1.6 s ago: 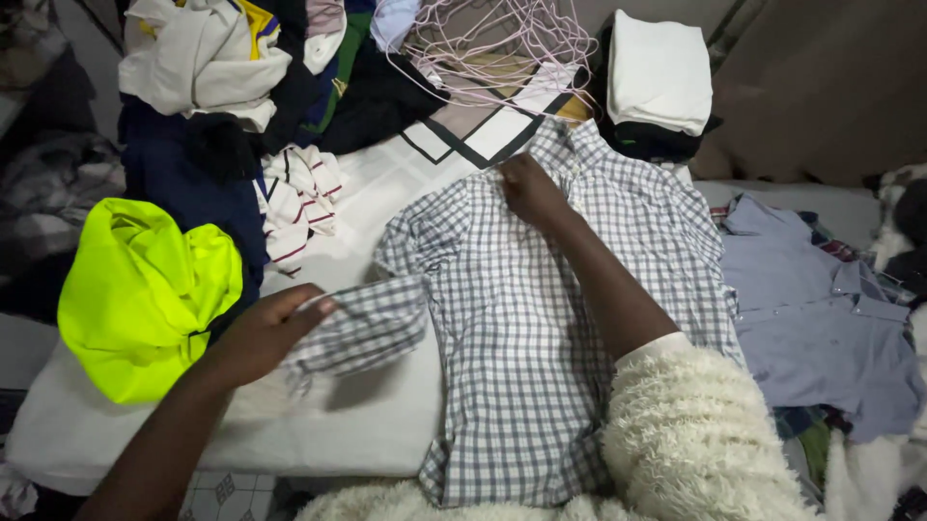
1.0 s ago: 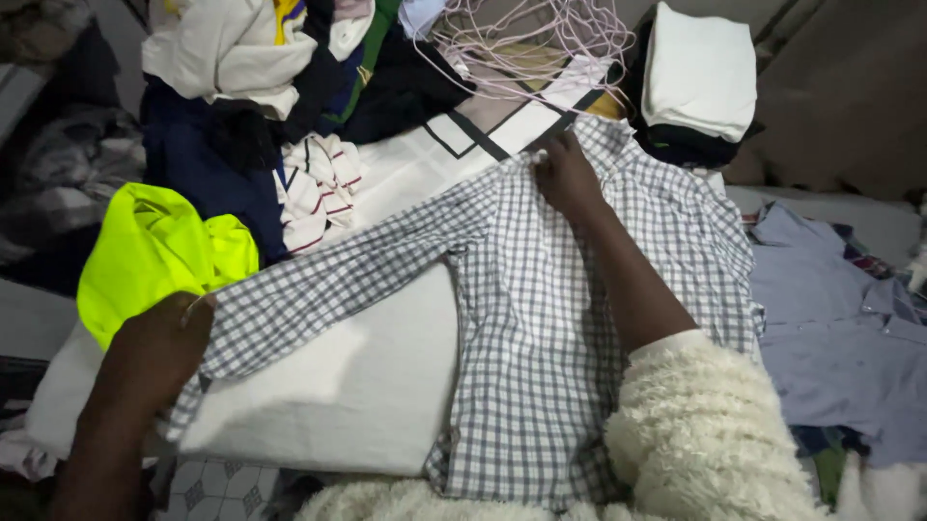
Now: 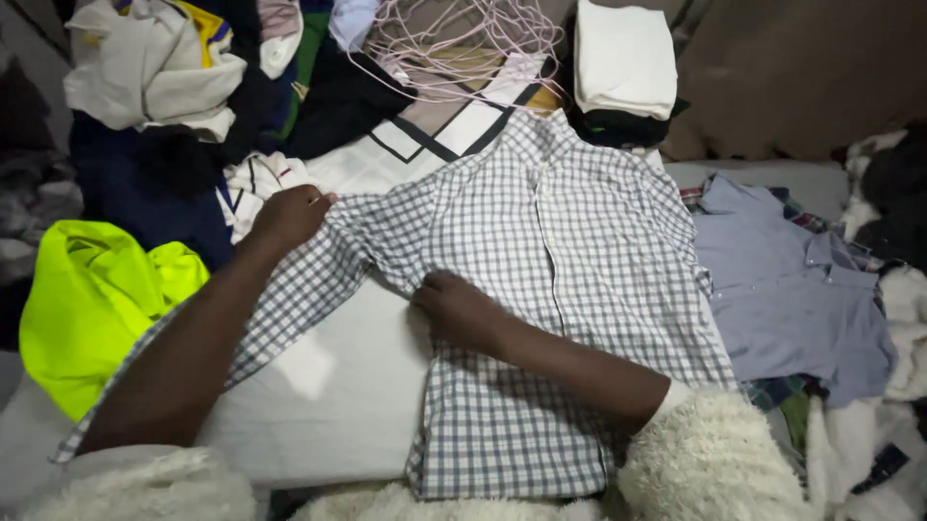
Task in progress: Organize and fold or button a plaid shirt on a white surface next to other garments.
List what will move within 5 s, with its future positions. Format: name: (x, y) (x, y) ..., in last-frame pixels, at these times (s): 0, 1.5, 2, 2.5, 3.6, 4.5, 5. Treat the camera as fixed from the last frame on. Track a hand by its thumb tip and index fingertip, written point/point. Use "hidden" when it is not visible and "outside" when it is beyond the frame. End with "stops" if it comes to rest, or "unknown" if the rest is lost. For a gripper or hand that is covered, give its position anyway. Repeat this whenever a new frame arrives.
grey and white plaid shirt: (547, 297) (541, 297) (557, 300) (541, 318) (528, 362) (512, 356) (514, 345)
left hand: (335, 196)/(321, 209) (431, 172)/(412, 168) (413, 291)/(386, 330) (380, 296)/(398, 292) (403, 238)/(381, 220) (478, 262)/(455, 212) (498, 190)/(477, 188)
right hand: (428, 323)/(414, 304) (599, 143)/(589, 152) (668, 275)/(696, 279) (689, 326)/(689, 332) (670, 255)/(683, 248) (565, 256)/(575, 227) (556, 200)/(569, 189)

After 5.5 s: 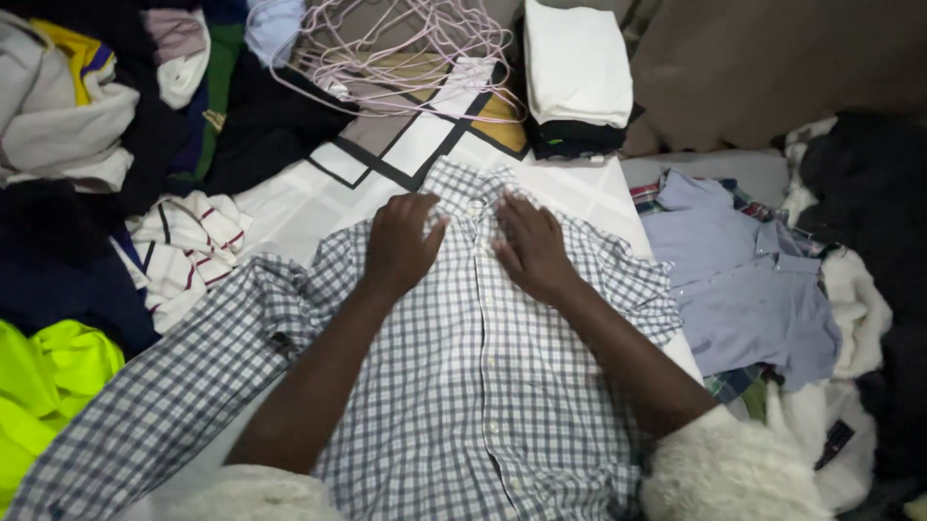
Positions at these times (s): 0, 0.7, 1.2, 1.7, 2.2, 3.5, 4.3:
pink wire hanger: hidden hidden hidden (430, 78) (467, 91) (440, 203) (439, 188)
pink wire hanger: hidden hidden hidden (432, 58) (477, 60) (508, 66) (431, 40)
left hand: (434, 213)/(429, 198) (425, 205)/(417, 186) (426, 206)/(415, 189) (426, 207)/(416, 189) (425, 188)/(414, 176) (431, 196)/(428, 181) (438, 196)/(436, 186)
right hand: (501, 240)/(510, 199) (517, 119)/(515, 100) (485, 99)/(486, 81) (486, 102)/(489, 94) (538, 135)/(543, 130) (570, 151)/(568, 133) (483, 74)/(483, 64)

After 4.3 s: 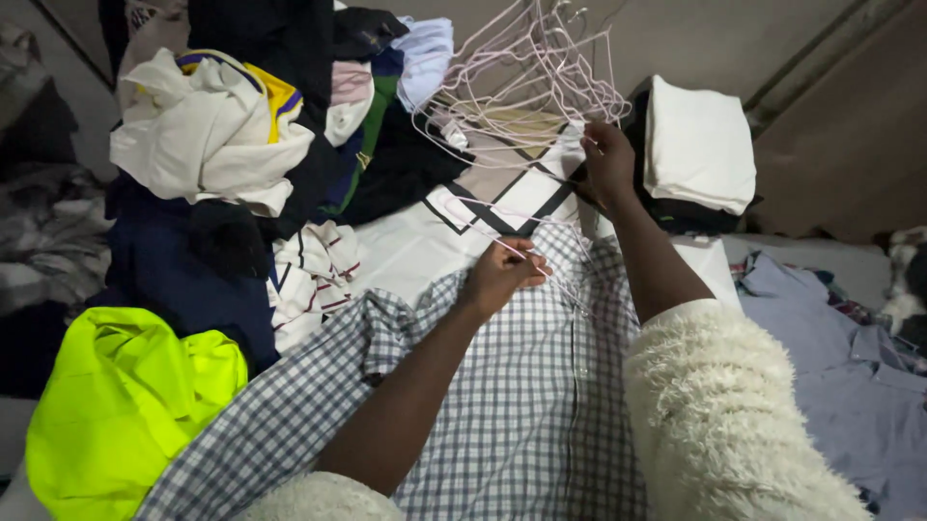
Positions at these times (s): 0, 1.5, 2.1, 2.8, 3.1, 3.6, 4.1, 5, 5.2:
pink wire hanger: (533, 249) (563, 343) (568, 350) (548, 339) (557, 335) (574, 348) (582, 343) (585, 354) (581, 374)
pink wire hanger: (539, 101) (613, 198) stops
left hand: (533, 258)/(529, 246) (495, 267)/(495, 244) (473, 253)/(493, 252) (433, 219)/(447, 255) (458, 241)/(446, 234) (509, 323)/(477, 339) (529, 330)/(489, 341) (544, 337)/(509, 345) (576, 333)/(576, 349)
right hand: (586, 138)/(587, 129) (592, 430)/(599, 429) (587, 437)/(594, 436) (574, 441)/(581, 432) (627, 405)/(594, 407) (645, 389)/(634, 396) (660, 377)/(651, 393) (625, 403)/(647, 355) (614, 381)/(610, 362)

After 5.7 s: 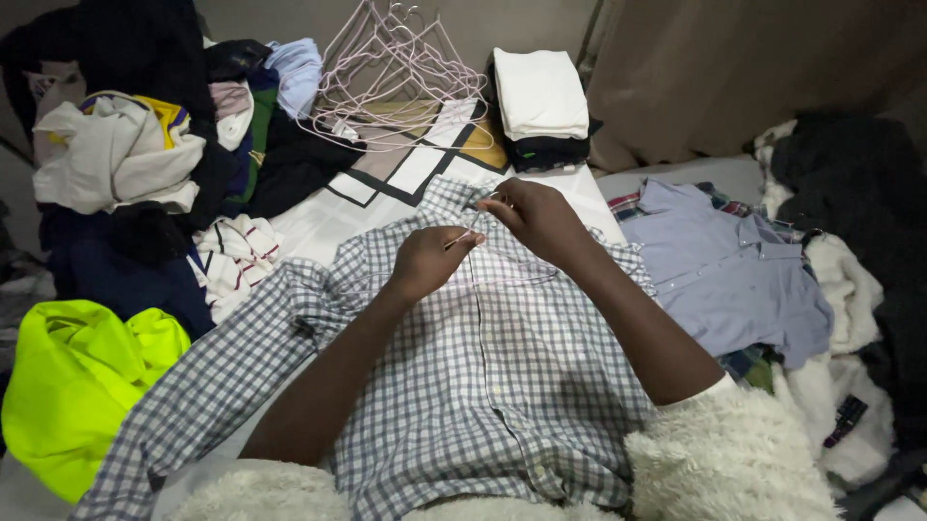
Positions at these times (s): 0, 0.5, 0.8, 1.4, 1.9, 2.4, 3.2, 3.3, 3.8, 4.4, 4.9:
grey and white plaid shirt: (485, 347) (485, 347) (485, 347) (485, 347) (485, 347) (485, 347) (485, 347) (485, 347) (485, 347) (502, 324) (484, 333)
pink wire hanger: (485, 258) (480, 254) (483, 259) (478, 256) (461, 249) (464, 255) (466, 249) (466, 245) (504, 170) (551, 165) (568, 145)
left hand: (482, 237)/(473, 246) (476, 229)/(466, 235) (480, 239)/(469, 250) (472, 239)/(466, 238) (432, 203)/(451, 231) (432, 217)/(443, 234) (409, 242)/(391, 275) (408, 240)/(394, 274) (405, 165)/(395, 176) (475, 204)/(459, 195) (393, 234)/(390, 237)
right hand: (481, 209)/(495, 206) (479, 195)/(505, 210) (492, 188)/(487, 212) (495, 183)/(474, 206) (517, 243)/(524, 251) (527, 249)/(528, 260) (517, 292)/(539, 275) (521, 283)/(542, 264) (561, 233)/(570, 212) (573, 224)/(592, 218) (580, 216)/(600, 213)

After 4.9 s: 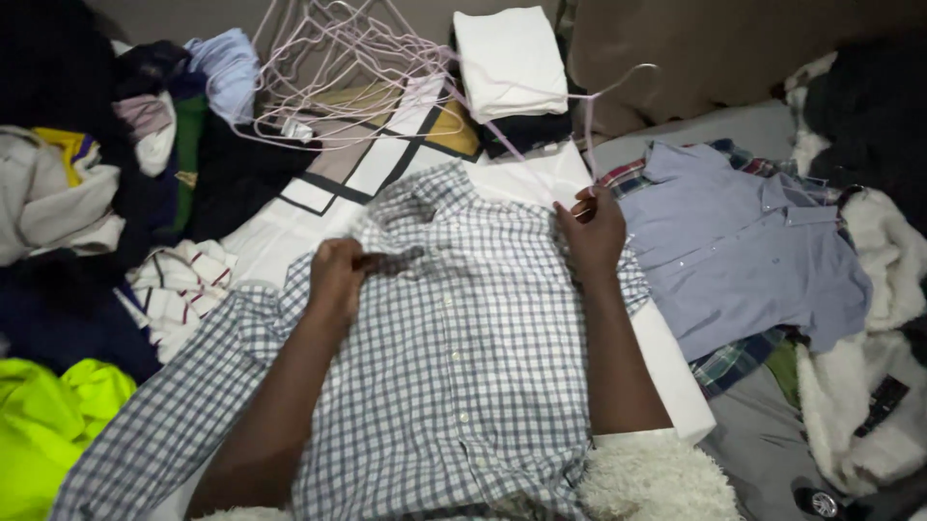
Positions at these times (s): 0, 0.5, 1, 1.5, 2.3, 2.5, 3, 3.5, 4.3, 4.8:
grey and white plaid shirt: (452, 347) (452, 360) (440, 368) (432, 380) (437, 377) (436, 376) (441, 376) (436, 384) stops
pink wire hanger: (536, 123) (513, 166) (489, 182) (442, 206) (426, 204) (417, 207) (430, 224) (411, 224) (405, 211) (396, 218)
left hand: (352, 240)/(350, 243) (361, 230)/(364, 245) (369, 215)/(366, 226) (420, 224)/(410, 225) (353, 209)/(361, 209) (355, 196)/(365, 207) (388, 214)/(386, 197) (407, 192)/(403, 187) (313, 168)/(336, 173) (305, 166)/(332, 168)
right hand: (556, 206)/(578, 201) (578, 224)/(600, 205) (582, 226)/(585, 197) (507, 228)/(514, 208) (516, 207)/(504, 202) (511, 213)/(495, 208) (511, 225)/(503, 213) (485, 240)/(483, 216) (516, 145)/(497, 149) (434, 238)/(410, 166)

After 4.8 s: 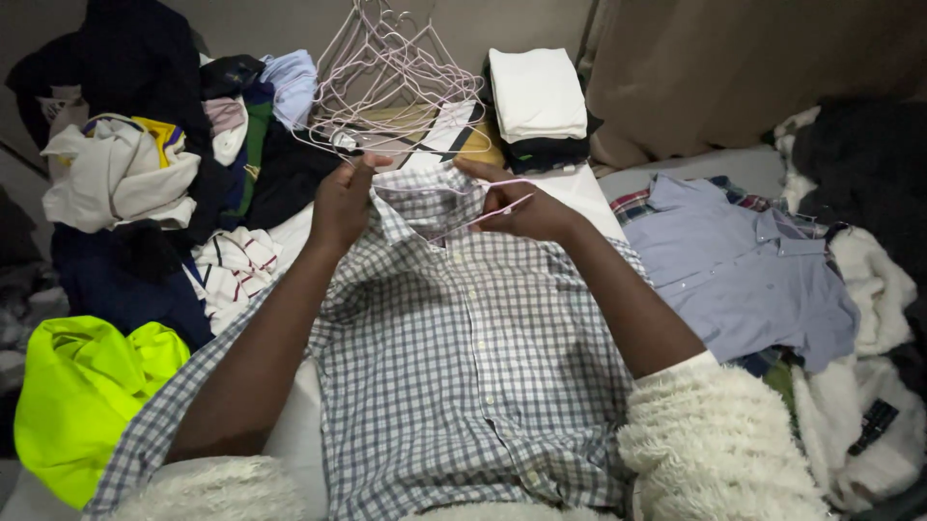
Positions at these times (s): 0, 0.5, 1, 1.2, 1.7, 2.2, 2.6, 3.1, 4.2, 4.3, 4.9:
grey and white plaid shirt: (475, 347) (480, 349) (480, 349) (481, 351) (485, 355) (486, 352) (482, 353) (481, 357) (478, 366) (479, 368) (481, 359)
pink wire hanger: (442, 210) (453, 212) (467, 211) (467, 218) (468, 224) (469, 220) (468, 222) (463, 219) (438, 247) (440, 251) (436, 242)
left hand: (370, 158)/(389, 164) (386, 163)/(400, 167) (416, 178)/(418, 161) (414, 171)/(420, 173) (427, 177)/(416, 185) (439, 167)/(419, 177) (433, 163)/(414, 173) (425, 154)/(410, 166) (506, 235)/(507, 238) (503, 239)/(497, 245) (493, 240)/(495, 243)
right hand: (474, 229)/(459, 164) (524, 219)/(517, 198) (545, 211)/(560, 201) (547, 207)/(557, 194) (579, 187)/(586, 184) (583, 185)/(588, 181) (578, 190)/(583, 186) (583, 186)/(595, 186) (571, 209)/(580, 204) (566, 214)/(578, 207) (565, 204)/(581, 202)

